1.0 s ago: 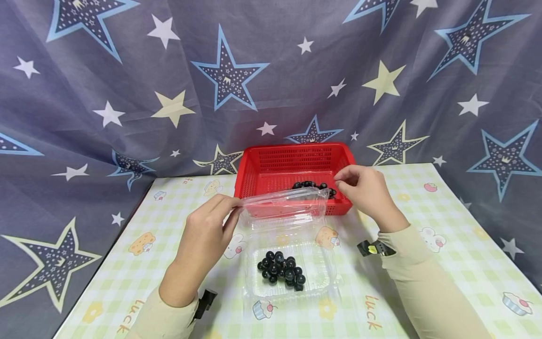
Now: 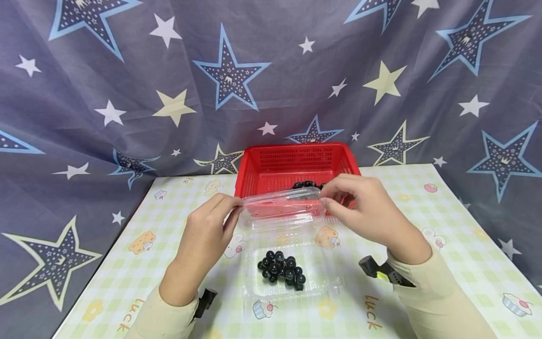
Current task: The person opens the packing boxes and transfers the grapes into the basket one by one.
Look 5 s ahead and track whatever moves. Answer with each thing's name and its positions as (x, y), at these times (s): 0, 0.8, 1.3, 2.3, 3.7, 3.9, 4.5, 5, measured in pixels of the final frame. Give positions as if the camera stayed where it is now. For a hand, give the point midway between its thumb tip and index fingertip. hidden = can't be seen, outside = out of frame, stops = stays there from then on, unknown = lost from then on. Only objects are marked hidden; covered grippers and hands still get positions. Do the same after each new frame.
bunch of dark grapes: (282, 269) (282, 269) (282, 269) (282, 269) (283, 265) (282, 263) (285, 258) (286, 257)
right hand: (314, 201) (295, 238) (304, 258) (304, 278) (299, 274) (300, 270) (300, 251) (300, 249)

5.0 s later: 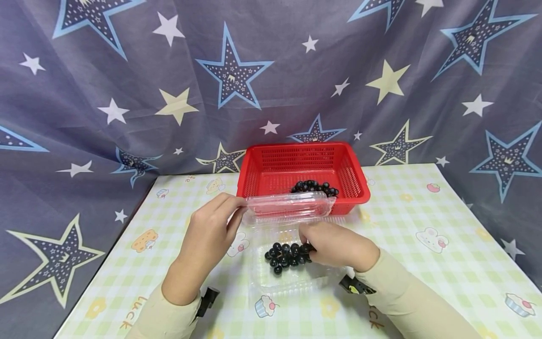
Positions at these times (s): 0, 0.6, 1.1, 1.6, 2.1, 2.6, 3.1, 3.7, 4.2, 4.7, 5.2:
bunch of dark grapes: (288, 256) (280, 260) (283, 264) (282, 264) (288, 266) (291, 266) (304, 265) (320, 264) (321, 264) (321, 259) (321, 252)
right hand: (302, 248) (273, 260) (287, 267) (266, 260) (275, 265) (284, 265) (297, 258) (313, 244) (314, 242) (323, 238) (324, 237)

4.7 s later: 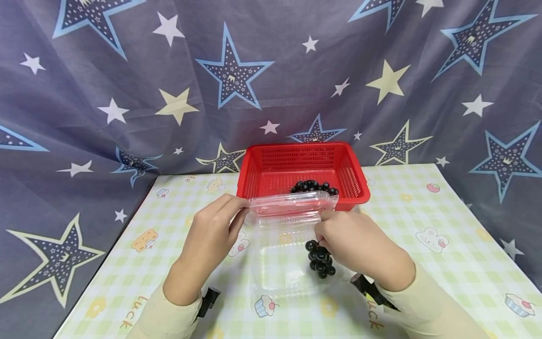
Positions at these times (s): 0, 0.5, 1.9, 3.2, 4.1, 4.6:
bunch of dark grapes: (321, 259) (321, 252) (348, 231) (358, 190) (353, 180) (347, 184)
right hand: (322, 238) (324, 237) (348, 215) (360, 173) (357, 160) (349, 172)

